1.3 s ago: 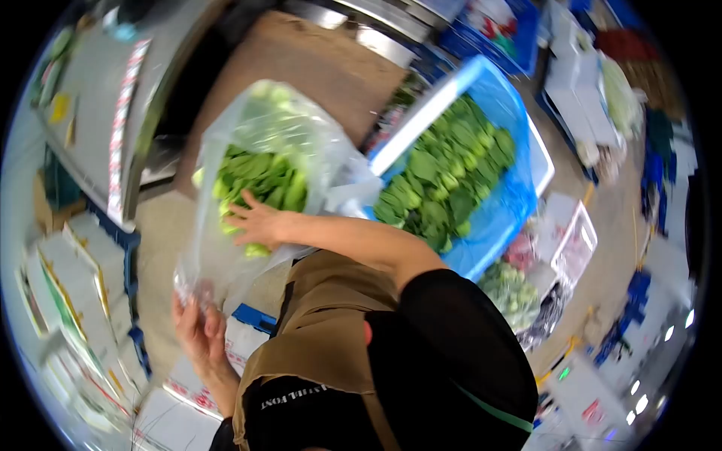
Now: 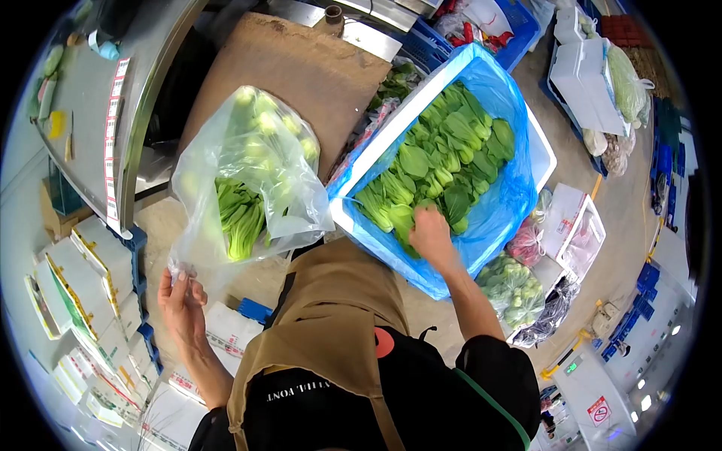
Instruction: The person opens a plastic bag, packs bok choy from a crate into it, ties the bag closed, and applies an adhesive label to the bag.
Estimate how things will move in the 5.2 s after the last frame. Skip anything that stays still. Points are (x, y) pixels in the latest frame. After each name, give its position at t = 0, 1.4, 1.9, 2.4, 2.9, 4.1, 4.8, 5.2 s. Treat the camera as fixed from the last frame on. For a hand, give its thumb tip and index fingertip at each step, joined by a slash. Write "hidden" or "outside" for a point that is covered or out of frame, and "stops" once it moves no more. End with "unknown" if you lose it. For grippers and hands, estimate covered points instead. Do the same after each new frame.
clear plastic bag: (250, 180) (241, 191) (231, 201) (170, 258) (176, 247) (145, 273) (153, 253) (210, 202)
bunch of bok choy: (408, 223) (396, 207) (455, 219) (239, 206) (214, 199) (228, 186) (219, 203) (217, 198)
left hand: (181, 274)/(179, 266) (172, 293)/(170, 284) (165, 286)/(174, 273) (150, 326)/(164, 300) (115, 286)/(126, 270) (99, 304)/(108, 290) (99, 300)/(113, 284) (105, 296)/(112, 282)
right hand: (413, 227)/(415, 220) (396, 204)/(400, 189) (476, 228)/(488, 212) (244, 199)/(243, 187) (209, 175)/(198, 172) (212, 137)/(216, 131) (192, 216)/(172, 212) (205, 219)/(174, 209)

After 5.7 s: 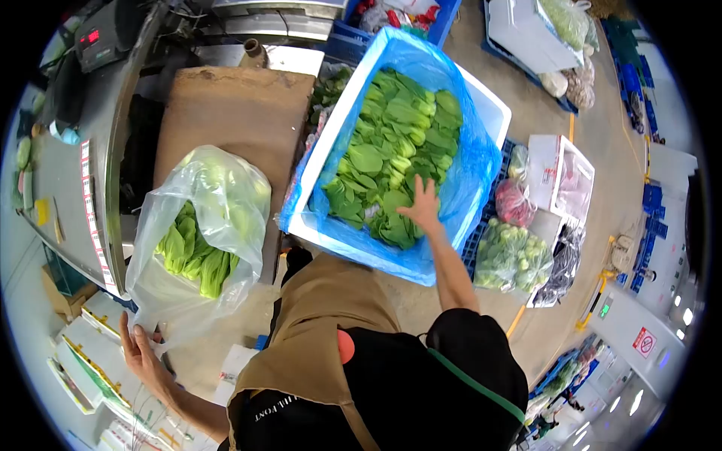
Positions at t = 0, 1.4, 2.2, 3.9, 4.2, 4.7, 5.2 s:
clear plastic bag: (203, 237) (210, 231) (201, 240) (201, 240) (198, 241) (192, 239) (179, 238)
bunch of bok choy: (396, 220) (405, 213) (365, 175) (446, 176) (380, 175) (156, 270) (180, 214)
left hand: (136, 326)/(126, 312) (156, 296)/(152, 286) (335, 214)/(326, 192) (326, 102)/(320, 92) (213, 242)/(213, 234) (106, 231)/(122, 216) (116, 221)/(128, 206)
right hand: (398, 207)/(415, 176) (419, 211)/(421, 201) (385, 164)/(393, 151) (466, 176)/(450, 155) (394, 173)/(366, 157) (161, 239)/(157, 229) (202, 226)/(195, 219)

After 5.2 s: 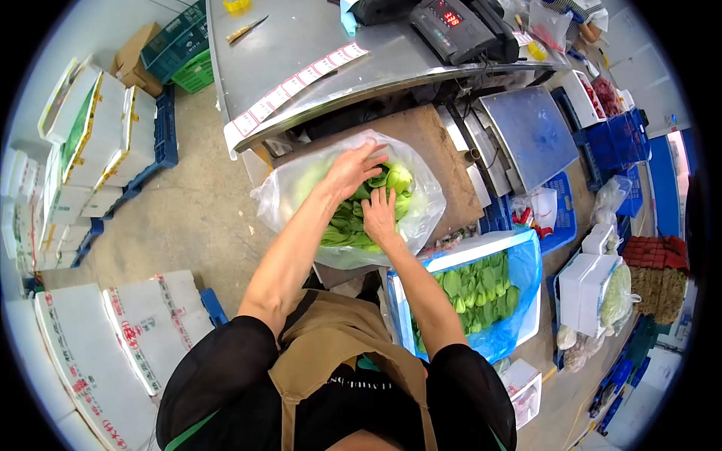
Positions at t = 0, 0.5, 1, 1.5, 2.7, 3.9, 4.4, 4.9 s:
clear plastic bag: (352, 201) (349, 206) (372, 215) (373, 213) (372, 232) (422, 245) (422, 245) (394, 235)
bunch of bok choy: (378, 194) (383, 202) (390, 222) (390, 231) hidden hidden hidden hidden
bunch of bok choy: hidden hidden hidden hidden (450, 287) (450, 287) (452, 286) (483, 311)
left hand: (372, 143)/(380, 147) (412, 200)/(403, 172) (401, 192)/(400, 177) (423, 219)/(426, 206) (399, 228)/(401, 226) (515, 232)/(519, 225) (509, 251)/(519, 241) (432, 185)/(434, 180)
right hand: (368, 214)/(370, 205) (429, 199)/(437, 193) (468, 212)/(462, 208) (476, 219)/(471, 214) (469, 302)/(472, 297) (437, 280)/(451, 271) (447, 288)/(460, 282) (492, 329)/(488, 291)

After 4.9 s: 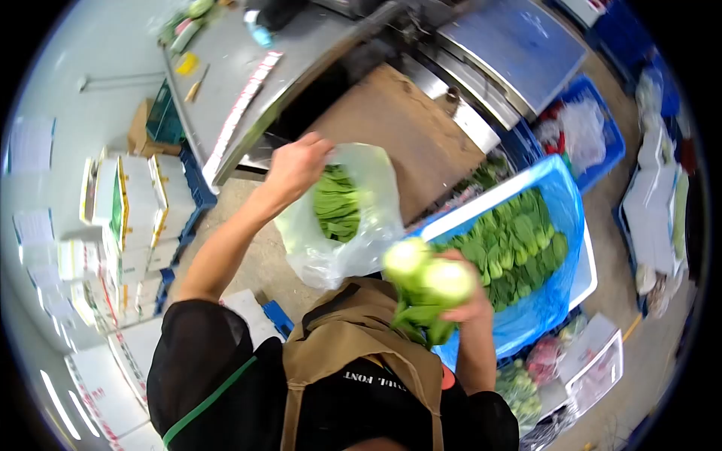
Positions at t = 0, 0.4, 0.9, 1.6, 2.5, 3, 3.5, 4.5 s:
clear plastic bag: (344, 214) (321, 212) (313, 200) (313, 204) (329, 207) (349, 193) (349, 193) (322, 204)
bunch of bok choy: (426, 288) (336, 208) (324, 201) (319, 195) (342, 204) hidden hidden hidden
bunch of bok choy: hidden hidden hidden hidden (450, 271) (452, 278) (470, 304) (397, 251)
left hand: (325, 155)/(329, 148) (301, 159)/(307, 155) (281, 184)/(288, 175) (221, 195)/(221, 196) (251, 197)/(260, 196) (477, 259)/(494, 258) (481, 257)/(491, 257) (330, 265)/(328, 237)
right hand: (443, 311)/(434, 258) (343, 187)/(350, 182) (338, 196)/(330, 174) (324, 189)/(319, 174) (451, 255)/(461, 247) (442, 279)/(456, 272) (484, 306)/(478, 298) (409, 270)/(398, 211)

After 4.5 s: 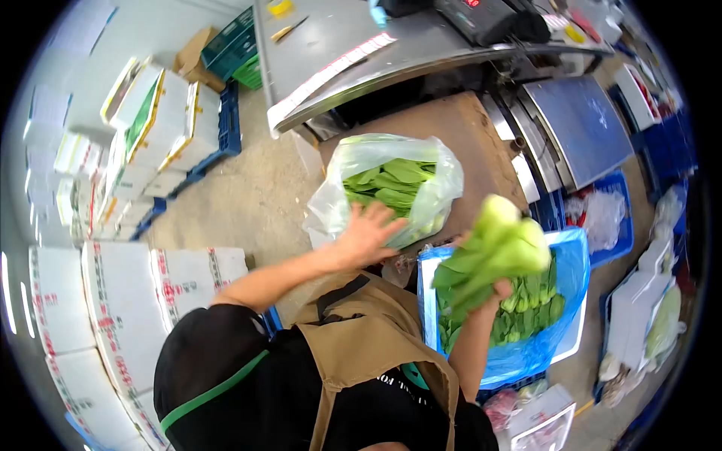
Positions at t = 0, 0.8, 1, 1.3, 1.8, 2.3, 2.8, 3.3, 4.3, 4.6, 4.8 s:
clear plastic bag: (387, 192) (366, 191) (379, 193) (383, 198) (363, 192) (357, 190) (357, 195) (365, 199) (391, 196) (386, 189) (385, 187)
bunch of bok choy: (492, 255) (367, 204) (370, 199) (360, 203) (369, 192) (369, 192) (369, 192) (369, 192) hidden hidden hidden
bunch of bok choy: hidden hidden hidden (535, 291) (535, 291) (535, 291) (537, 288) (538, 305) (360, 180) (393, 161) (396, 157)
left hand: (391, 251)/(402, 224) (286, 240)/(285, 233) (353, 235)/(353, 224) (385, 205)/(383, 186) (381, 209)/(377, 188) (372, 209)/(369, 192) (372, 211)/(367, 193) (382, 207)/(375, 185) (348, 127)/(346, 119) (360, 113)/(357, 114) (356, 113)/(353, 113)
right hand: (492, 275)/(488, 223) (380, 222)/(369, 188) (374, 228)/(369, 189) (394, 250)/(400, 233) (469, 305)/(482, 305) (515, 291)/(532, 281) (512, 286)/(521, 282) (540, 308)/(548, 302) (373, 178)/(365, 164) (351, 166)/(354, 151) (354, 169)/(358, 152)

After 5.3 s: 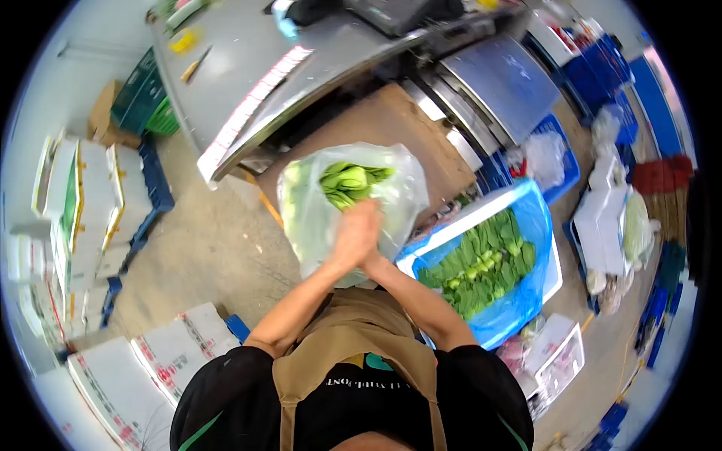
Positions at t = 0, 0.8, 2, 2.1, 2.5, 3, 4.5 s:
clear plastic bag: (350, 209) (321, 204) (332, 208) (337, 211) (346, 214) (347, 216) (346, 209)
bunch of bok choy: (505, 237) (505, 237) (492, 261) (465, 261) (334, 241) (325, 232) (342, 224)
left hand: (381, 220)/(380, 206) (362, 200)/(344, 179) (346, 209)/(338, 192) (337, 240)/(325, 225) (275, 299)/(272, 300) (268, 302)/(269, 298) (376, 278)/(378, 265)
right hand: (344, 233)/(344, 211) (500, 246)/(520, 233) (507, 275)/(493, 256) (486, 276)/(464, 255) (331, 231)/(325, 236) (293, 257)/(305, 247) (483, 231)/(499, 217)

